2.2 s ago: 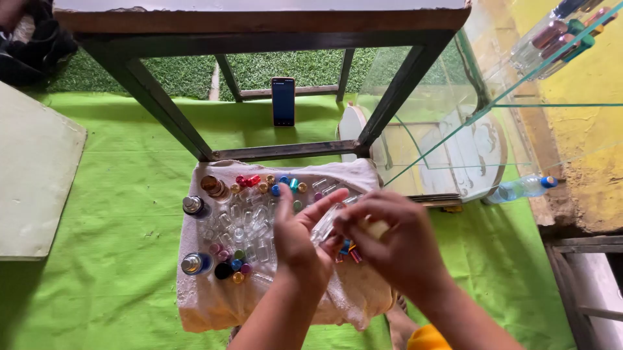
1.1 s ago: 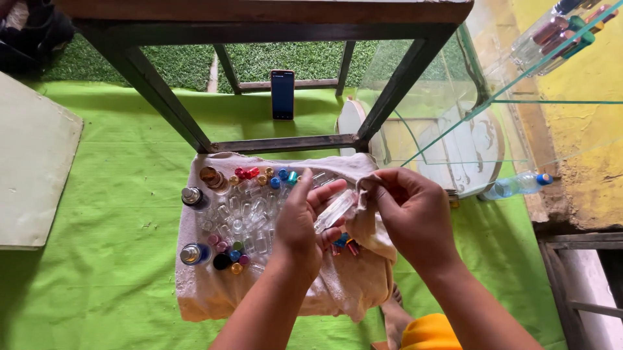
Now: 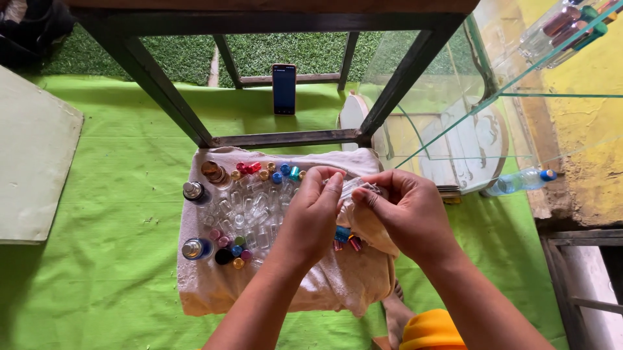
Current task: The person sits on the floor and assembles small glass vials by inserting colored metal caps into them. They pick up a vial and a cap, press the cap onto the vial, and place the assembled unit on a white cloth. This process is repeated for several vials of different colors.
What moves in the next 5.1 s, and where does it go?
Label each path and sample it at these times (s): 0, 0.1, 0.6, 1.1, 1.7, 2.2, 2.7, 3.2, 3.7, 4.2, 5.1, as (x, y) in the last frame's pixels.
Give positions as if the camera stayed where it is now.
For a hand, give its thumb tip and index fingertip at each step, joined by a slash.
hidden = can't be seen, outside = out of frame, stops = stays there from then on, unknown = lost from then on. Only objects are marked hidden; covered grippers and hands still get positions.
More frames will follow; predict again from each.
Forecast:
small clear glass vial: (348, 190) (348, 190) (348, 188) (347, 187) (334, 193) (325, 198) (338, 203) (325, 214) (327, 206) hidden hidden
white cloth: (368, 222) (368, 224) (373, 218) (376, 221) (368, 233) (357, 222) (356, 224) (351, 238) (357, 233) (354, 243) (352, 259)
left hand: (334, 176)/(344, 175) (337, 177)/(350, 173) (345, 178)/(363, 173) (340, 174)/(362, 167) (350, 184)/(363, 170) (296, 165)/(323, 176) (337, 185)/(329, 167) (287, 164)/(325, 168) (261, 164)/(330, 158) (294, 164)/(339, 164) (264, 175)/(325, 170)
right hand: (355, 191)/(357, 181) (354, 192)/(357, 182) (364, 178)/(364, 159) (352, 194)/(355, 181) (351, 192)/(354, 198) (341, 193)/(338, 185) (345, 197)/(341, 191) (329, 214)/(322, 206) (347, 200)/(343, 191) (328, 206)/(320, 200) (319, 229)/(312, 227)

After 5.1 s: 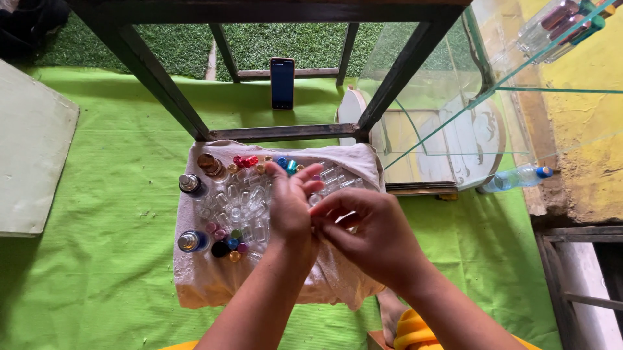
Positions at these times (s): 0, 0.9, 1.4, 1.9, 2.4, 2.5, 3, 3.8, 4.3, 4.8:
small clear glass vial: hidden (322, 210) (329, 212) (333, 210) (334, 220) (335, 220) hidden hidden hidden (305, 183)
white cloth: (349, 253) (354, 244) (360, 227) (364, 235) (353, 235) (350, 239) (353, 237) (358, 230) (368, 236) (380, 239)
left hand: (262, 169)/(323, 164) (294, 160)/(346, 187) (320, 167)/(340, 199) (332, 211)/(335, 183) (331, 223)/(350, 210) (330, 217)/(346, 208) (325, 196)/(334, 173) (350, 207)/(347, 201) (366, 231)/(364, 218) (318, 195)/(307, 187)
right hand: (316, 223)/(310, 220) (336, 198)/(331, 191) (351, 198)/(346, 188) (349, 201)/(337, 196) (350, 210)/(344, 217) (346, 213)/(352, 224) (348, 204)/(364, 233) (346, 195)/(335, 182) (364, 194)/(383, 230) (376, 218)/(376, 222)

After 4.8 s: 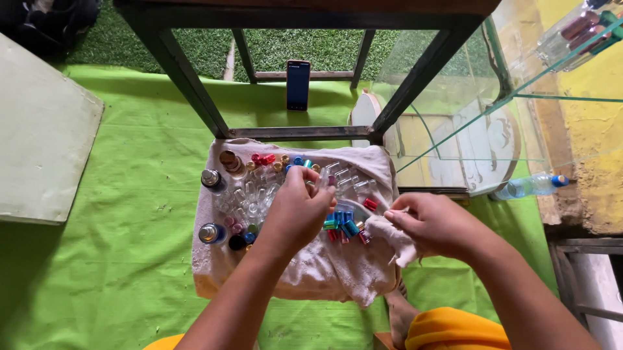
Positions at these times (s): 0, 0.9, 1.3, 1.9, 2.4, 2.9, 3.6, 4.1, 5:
small clear glass vial: (322, 182) (304, 234) (295, 262) (268, 242) (306, 250) (331, 243) (332, 189) (325, 196) (310, 182)
green metal cap: (329, 225) (329, 225) (329, 256) (288, 247) (318, 254) (342, 249) (349, 193) (338, 199) (321, 182)
white cloth: (393, 238) (397, 246) (391, 240) (428, 245) (378, 284) (384, 291) (389, 258) (393, 246) (380, 236)
left hand: (334, 193)/(324, 185) (326, 238)/(327, 225) (341, 277)/(336, 263) (289, 257)/(292, 251) (311, 269)/(321, 262) (334, 259)/(330, 265) (371, 206)/(353, 191) (356, 221)/(353, 208) (348, 176)/(343, 179)
right hand: (391, 217)/(390, 221) (387, 223)/(384, 208) (377, 220)/(364, 211) (446, 269)/(440, 256) (355, 283)/(364, 275) (358, 253)/(357, 259) (368, 224)/(369, 221) (372, 211)/(377, 228) (363, 188)/(350, 200)

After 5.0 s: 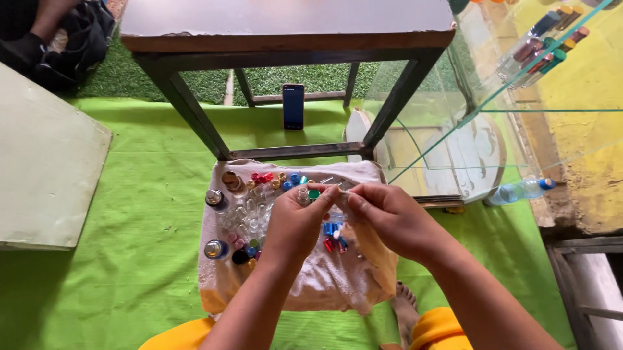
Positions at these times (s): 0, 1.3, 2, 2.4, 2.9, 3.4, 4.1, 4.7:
small clear glass vial: (304, 195) (318, 191) (319, 197) (319, 198) (318, 200) (318, 202) hidden hidden
green metal cap: (313, 194) (339, 197) (342, 201) (346, 209) (341, 207) (344, 208) (344, 223) (328, 208)
white cloth: (370, 241) (374, 231) (378, 238) (378, 243) (375, 245) (376, 242) (381, 250) (374, 247)
left hand: (337, 189)/(334, 192) (338, 198)/(341, 190) (349, 207)/(344, 193) (345, 194)/(346, 215) (344, 187)/(344, 223) (360, 216)/(349, 205) (353, 202)/(347, 223) (338, 191)/(331, 205)
right hand: (352, 198)/(341, 210) (342, 222)/(340, 200) (353, 207)/(355, 204) (357, 212)/(354, 201) (356, 214)/(351, 200) (356, 214)/(358, 199) (352, 226)/(353, 208) (346, 212)/(348, 197)

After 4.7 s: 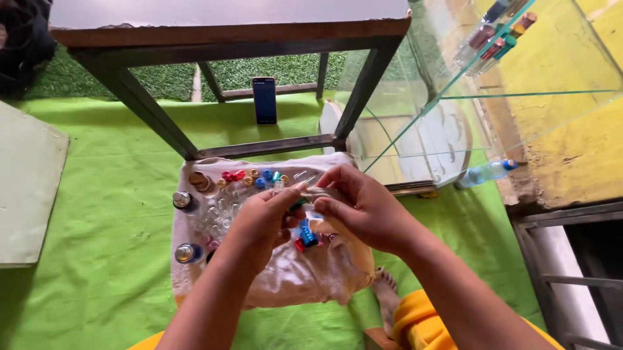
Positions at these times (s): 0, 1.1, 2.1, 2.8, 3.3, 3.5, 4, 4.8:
small clear glass vial: hidden (282, 195) (294, 202) (299, 208) (272, 194) (270, 193) (294, 204) (288, 200)
green metal cap: (298, 203) (310, 198) (324, 197) (320, 190) (309, 190) (312, 195) stops
white cloth: (346, 238) (343, 227) (342, 227) (347, 229) (352, 216) (351, 222) (346, 228) (345, 227)
left hand: (307, 185)/(301, 199) (323, 203)/(305, 178) (332, 202)/(326, 191) (329, 197)/(330, 172) (300, 178)/(308, 197) (310, 192)/(306, 191) (314, 197)/(316, 189) (322, 204)/(316, 178)
right hand: (315, 206)/(317, 191) (326, 198)/(322, 196) (329, 202)/(325, 197) (332, 191)/(327, 188) (327, 192)/(320, 178) (326, 197)/(319, 189) stops

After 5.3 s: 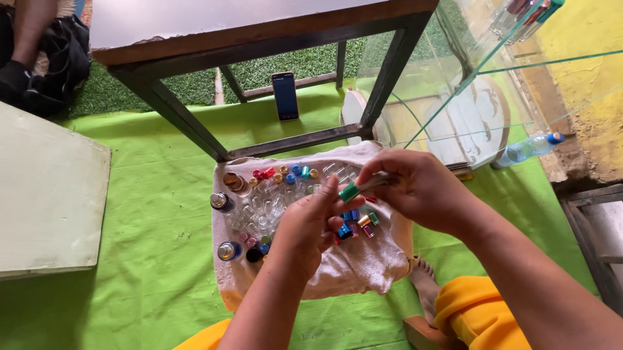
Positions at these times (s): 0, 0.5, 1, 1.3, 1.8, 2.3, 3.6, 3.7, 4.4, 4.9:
small clear glass vial: (332, 204) (342, 210) (319, 195) (335, 193) (335, 200) hidden (325, 187) (325, 189) (324, 201) (332, 202)
green metal cap: (349, 192) (361, 196) (348, 188) (356, 177) (350, 192) (345, 189) (344, 177) (350, 173) (368, 190) (356, 198)
white cloth: (393, 212) (390, 228) (386, 213) (388, 221) (382, 223) (386, 218) (379, 205) (378, 204) (394, 211) (392, 219)
left hand: (335, 174)/(350, 192) (363, 201)/(368, 188) (357, 192)/(348, 187) (363, 190)/(340, 157) (353, 199)/(352, 187) (344, 176)/(350, 206) (341, 173)/(345, 191) (340, 174)/(347, 195) (340, 202)/(342, 185) (345, 205)/(346, 186)
right hand: (366, 195)/(357, 184) (360, 193)/(357, 194) (356, 198)/(350, 188) (369, 182)/(365, 175) (357, 189)/(348, 189) (354, 188)/(348, 179) (338, 192)/(341, 174) (332, 185)/(341, 167) (375, 198)/(365, 185) (359, 187)/(367, 211)

